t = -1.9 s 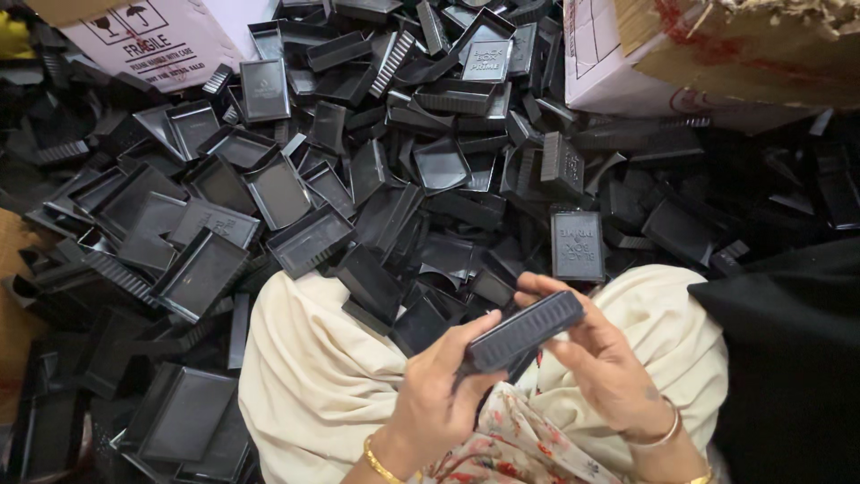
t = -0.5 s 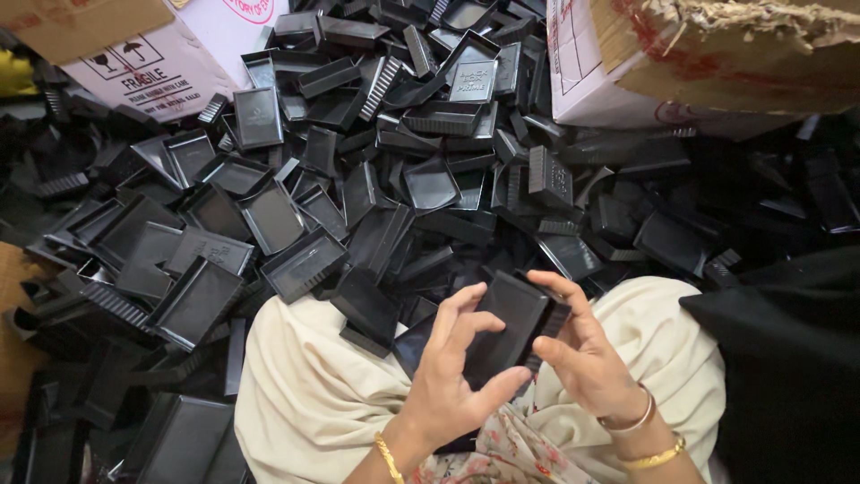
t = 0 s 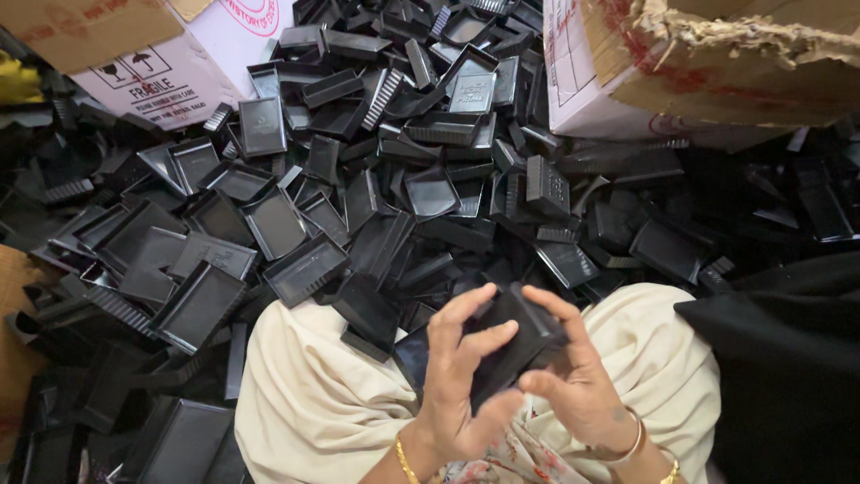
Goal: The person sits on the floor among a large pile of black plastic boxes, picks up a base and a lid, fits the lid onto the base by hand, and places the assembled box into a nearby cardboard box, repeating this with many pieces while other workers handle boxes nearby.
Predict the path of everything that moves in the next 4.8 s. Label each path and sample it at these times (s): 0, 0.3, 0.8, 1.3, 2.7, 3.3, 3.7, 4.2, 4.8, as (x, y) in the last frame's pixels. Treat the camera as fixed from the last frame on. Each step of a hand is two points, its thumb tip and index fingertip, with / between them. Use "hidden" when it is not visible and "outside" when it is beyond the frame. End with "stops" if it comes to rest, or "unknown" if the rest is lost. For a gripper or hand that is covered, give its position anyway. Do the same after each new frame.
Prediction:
black plastic lid: (508, 343) (512, 308) (496, 324) (502, 338) (321, 337) (307, 360) stops
black plastic base: (544, 336) (529, 332) (541, 345) (556, 351) hidden hidden hidden hidden hidden
black plastic base: hidden hidden hidden hidden (507, 262) (647, 297) (534, 342) (557, 346) (552, 356)
black plastic lid: hidden hidden hidden hidden hidden (437, 330) (504, 375) (516, 370) (493, 374)
left hand: (519, 393)/(504, 327) (512, 361)/(483, 304) (502, 388)/(486, 327) (522, 401)/(517, 333) (323, 338)/(315, 299) (455, 363)/(444, 356) (527, 406)/(493, 346) (521, 418)/(493, 344) (519, 427)/(483, 336)
right hand: (526, 376)/(533, 291) (542, 324)/(545, 277) (525, 364)/(544, 291) (529, 393)/(553, 299) (510, 297)/(522, 285) (644, 332)/(699, 253) (539, 365)/(547, 301) (561, 373)/(559, 292) (547, 402)/(556, 302)

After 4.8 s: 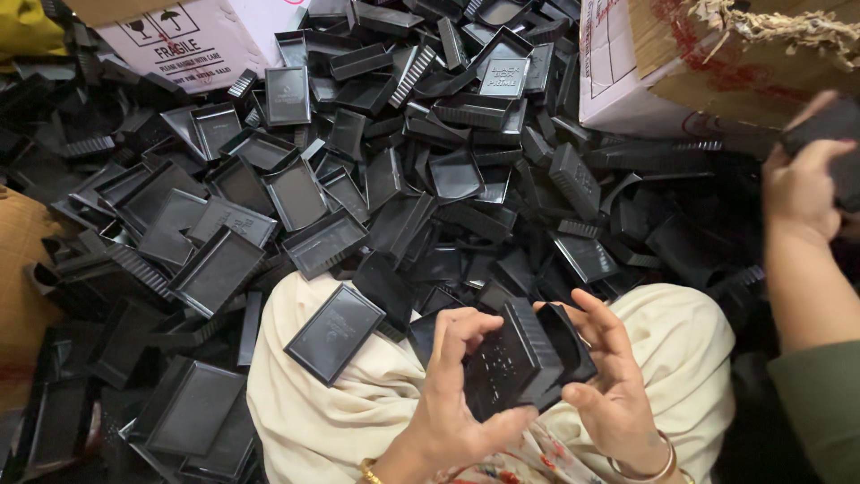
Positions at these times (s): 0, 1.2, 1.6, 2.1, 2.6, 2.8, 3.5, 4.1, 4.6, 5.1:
black plastic base: hidden (519, 351) (510, 370) (569, 341) (679, 336) (677, 346) (593, 330) (613, 347) (554, 331) hidden
left hand: (530, 417)/(500, 324) (485, 320)/(485, 312) (446, 361)/(446, 311) (488, 372)/(474, 318) (539, 316)/(543, 304) (549, 331)/(558, 317) (581, 345)/(573, 290) (577, 398)/(583, 330) (540, 353)/(530, 298) (406, 250)/(385, 228)
right hand: (560, 395)/(574, 297) (738, 107)/(755, 91) (530, 385)/(514, 345) (548, 368)/(567, 305) (682, 326)/(707, 287) (673, 338)/(699, 295) (591, 360)/(600, 292) (588, 403)/(606, 295) (582, 347)/(582, 305) (553, 199)/(566, 173)

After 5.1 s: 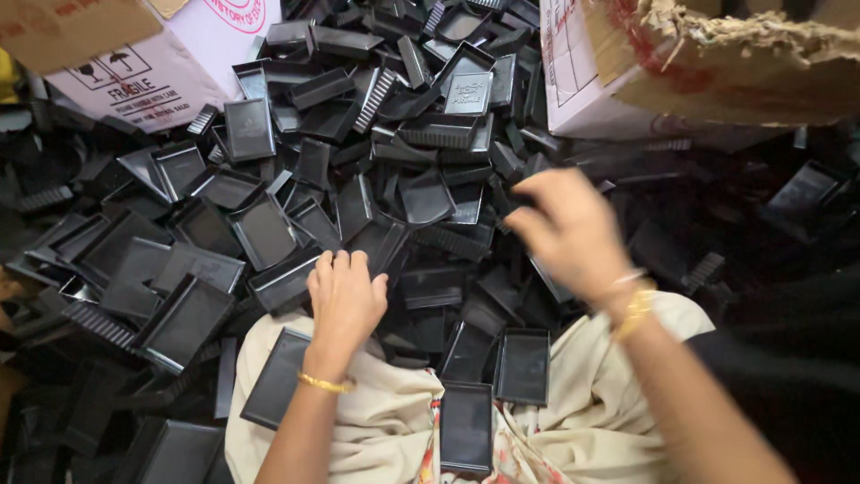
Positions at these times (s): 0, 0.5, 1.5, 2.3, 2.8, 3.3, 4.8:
black plastic lid: (275, 379) (275, 379) (275, 379) (275, 379) (275, 379) (275, 379) (477, 342)
black plastic lid: hidden (367, 376) (422, 341) (473, 363) (506, 336) (489, 372) hidden
black plastic base: hidden (478, 224) (558, 296) (530, 350) (517, 360) (493, 361) hidden
left hand: (385, 273)/(361, 253) (362, 381)/(359, 339) (416, 365)/(426, 337) (491, 412)/(473, 333) (478, 398)/(465, 335) (472, 403)/(421, 397) (511, 390)/(488, 320)
right hand: (526, 212)/(536, 185) (449, 259)/(490, 252) (570, 335)/(586, 264) (529, 398)/(536, 294) (545, 353)/(541, 285) (519, 376)/(509, 342) (517, 407)/(506, 280)

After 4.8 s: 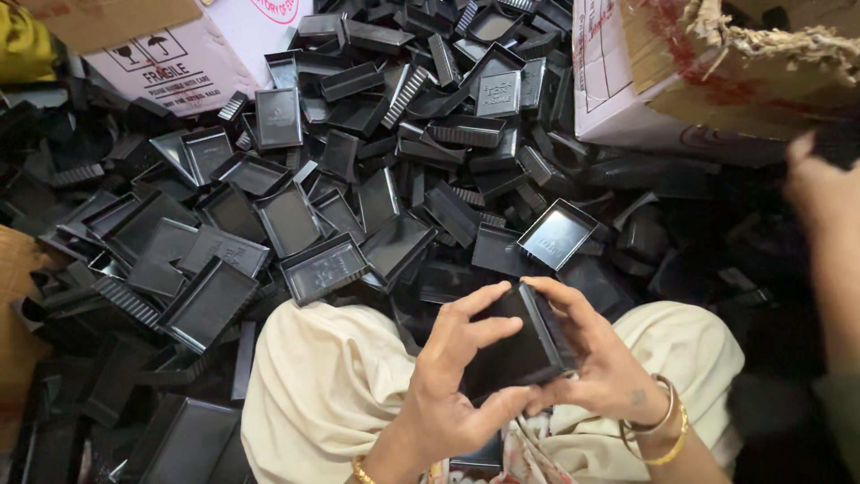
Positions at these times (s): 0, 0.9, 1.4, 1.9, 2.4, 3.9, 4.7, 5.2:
black plastic lid: (508, 343) (770, 50) hidden hidden hidden hidden hidden hidden
black plastic base: (554, 336) (768, 64) hidden hidden hidden hidden hidden hidden
black plastic lid: (398, 245) (409, 237) (392, 260) (470, 346) (483, 371) hidden hidden hidden
black plastic base: (558, 234) (558, 234) (552, 248) (510, 342) (512, 364) hidden hidden hidden
black plastic lid: (503, 253) (503, 253) (503, 253) (503, 253) (503, 253) (511, 253) (503, 270) (439, 270)
black plastic base: hidden hidden hidden hidden hidden hidden (538, 295) (573, 217)
left hand: (528, 394)/(511, 322) (425, 258)/(406, 226) (387, 313)/(375, 296) (447, 383)/(448, 309) (522, 430)/(496, 300) (511, 284)/(541, 243) (498, 319)/(475, 263) (455, 304)/(421, 260)
right hand: (531, 411)/(526, 284) (698, 149)/(778, 93) (583, 273)/(576, 259) (521, 386)/(507, 305) (519, 416)/(511, 309) (582, 220)/(634, 199) (559, 319)/(544, 278) (566, 234)/(576, 217)

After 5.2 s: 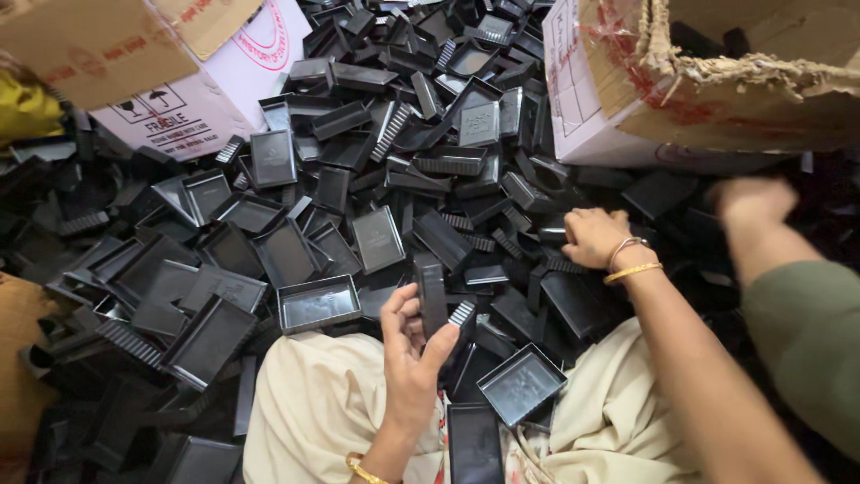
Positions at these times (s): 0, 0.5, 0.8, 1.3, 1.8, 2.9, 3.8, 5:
black plastic lid: (431, 296) (450, 299) (506, 324) (506, 318) hidden hidden hidden hidden
black plastic base: (562, 235) (550, 241) (534, 306) (509, 303) hidden hidden hidden hidden
black plastic lid: hidden (473, 352) (474, 352) (475, 351) (476, 350) (478, 365) (569, 260) hidden
black plastic base: hidden hidden hidden hidden hidden (503, 348) (574, 236) hidden
black plastic lid: (318, 304) (318, 304) (318, 304) (318, 304) (318, 304) (318, 304) (318, 304) (347, 359)
left hand: (449, 328)/(414, 287) (474, 337)/(437, 288) (521, 376)/(497, 306) (491, 345)/(476, 307) (490, 372)/(466, 323) (506, 398)/(466, 304) (466, 348)/(450, 297) (353, 366)/(345, 316)
right hand: (556, 252)/(564, 235) (540, 278)/(553, 216) (530, 365)/(526, 266) (540, 313)/(529, 273) (656, 148)/(683, 126) (511, 416)/(512, 308) (615, 268)/(621, 237) (524, 287)/(550, 280)

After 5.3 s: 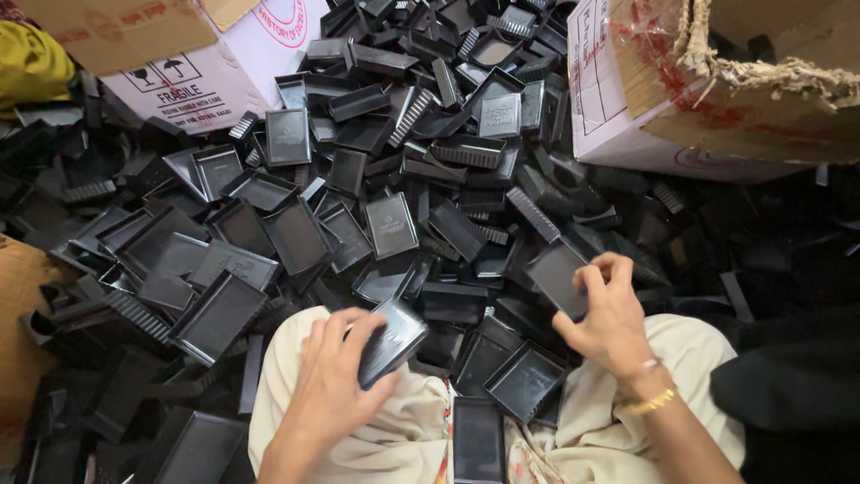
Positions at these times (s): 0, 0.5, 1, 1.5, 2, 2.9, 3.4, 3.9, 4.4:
black plastic lid: (390, 343) (507, 361) (535, 336) (728, 56) hidden hidden hidden hidden hidden
black plastic base: (562, 278) (543, 353) (551, 348) (735, 43) hidden hidden hidden hidden hidden
black plastic lid: hidden hidden hidden hidden (466, 247) (476, 346) (489, 338) hidden hidden
black plastic base: hidden hidden hidden hidden (529, 235) (513, 331) (492, 327) hidden hidden
black plastic base: hidden hidden hidden hidden hidden (599, 205) (599, 205) (599, 205) (551, 214)
left hand: (396, 380)/(384, 315) (511, 414)/(502, 336) (519, 418)/(505, 331) (451, 280)/(456, 256) (449, 264)/(452, 239) (495, 392)/(481, 325) (468, 360)/(450, 312) (396, 250)/(380, 230) (411, 243)/(381, 214)
right hand: (557, 317)/(570, 279) (545, 410)/(570, 272) (566, 322)/(565, 270) (697, 136)/(759, 89) (505, 243)/(540, 231) (508, 390)/(496, 285) (516, 333)/(509, 294) (588, 149)/(606, 152) (527, 230)/(557, 186)

